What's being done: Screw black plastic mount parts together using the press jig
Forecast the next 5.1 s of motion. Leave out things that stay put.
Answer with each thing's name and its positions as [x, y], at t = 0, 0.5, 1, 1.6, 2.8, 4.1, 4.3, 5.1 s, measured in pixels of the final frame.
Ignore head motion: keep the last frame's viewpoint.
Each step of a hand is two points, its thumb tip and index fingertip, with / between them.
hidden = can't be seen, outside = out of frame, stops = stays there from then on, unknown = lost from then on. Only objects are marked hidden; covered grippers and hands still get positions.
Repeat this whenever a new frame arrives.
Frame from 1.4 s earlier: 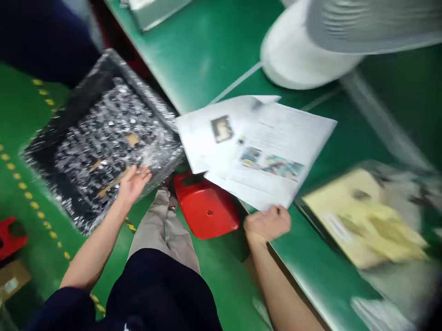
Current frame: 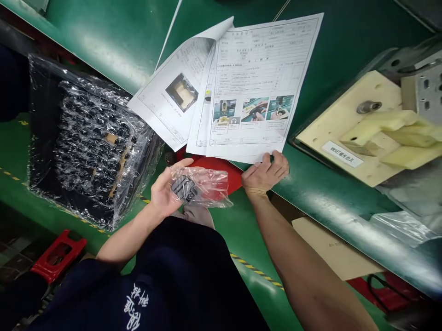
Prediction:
black plastic part in clear bag: [189, 188] [199, 182] [205, 178] [225, 176] [239, 194] [207, 184] [209, 184] [214, 180]
left hand: [176, 167]/[190, 161] [198, 189]/[199, 159] [204, 180]/[203, 163] [220, 167]/[220, 169] [237, 198]/[226, 182] [215, 181]/[230, 181] [218, 181]/[231, 182] [220, 181]/[233, 176]

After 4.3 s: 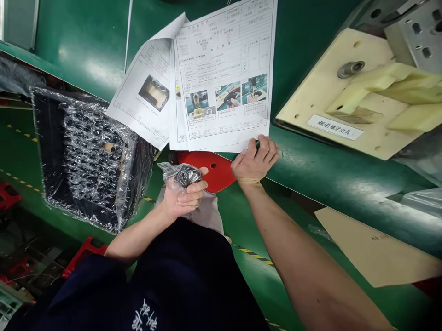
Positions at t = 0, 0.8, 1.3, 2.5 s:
black plastic part in clear bag: [185, 176] [193, 172] [194, 171] [208, 172]
left hand: [195, 172]/[206, 171] [201, 172]/[210, 165] [202, 172]/[212, 163] [201, 173]/[195, 165]

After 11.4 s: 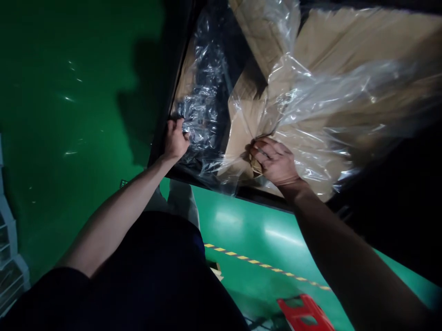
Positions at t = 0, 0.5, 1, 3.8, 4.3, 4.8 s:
brown cardboard sheet with clear plastic wrap: [304, 106] [296, 106] [291, 112] hidden [302, 107] [302, 107]
black plastic mount housing in clear bag: hidden hidden hidden hidden [211, 204] [277, 308]
left hand: [185, 132]/[186, 119] [191, 126]/[189, 118] [182, 119]/[186, 117] [167, 128]/[170, 129] [187, 185]/[200, 162] [252, 284]/[236, 268]

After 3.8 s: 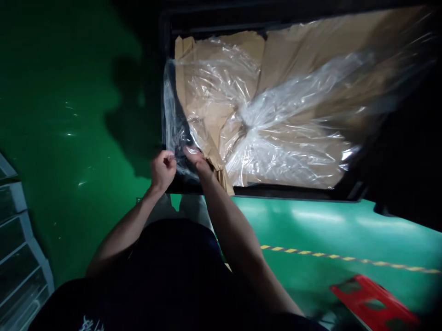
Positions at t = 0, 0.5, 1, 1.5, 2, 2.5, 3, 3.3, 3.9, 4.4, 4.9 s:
black plastic mount housing in clear bag: hidden [229, 225] [302, 311] outside outside outside outside [318, 324] outside outside outside
left hand: [172, 156]/[174, 156] [206, 216]/[210, 194] [273, 297]/[261, 285] outside/[315, 301] outside/[372, 312] [360, 292]/[386, 303] [373, 309]/[368, 301] outside/[288, 273] outside outside outside

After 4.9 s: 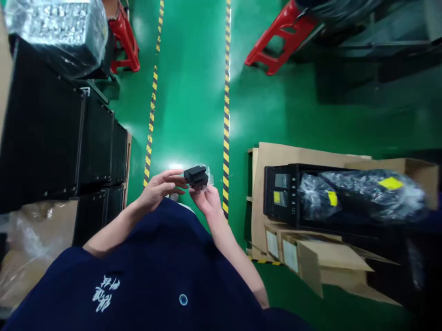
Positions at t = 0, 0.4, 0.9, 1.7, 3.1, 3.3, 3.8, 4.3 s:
black plastic mount housing in clear bag: [197, 176] [236, 67] outside outside outside outside outside outside
left hand: [178, 183]/[183, 172] [232, 65]/[225, 62] outside outside outside outside outside outside

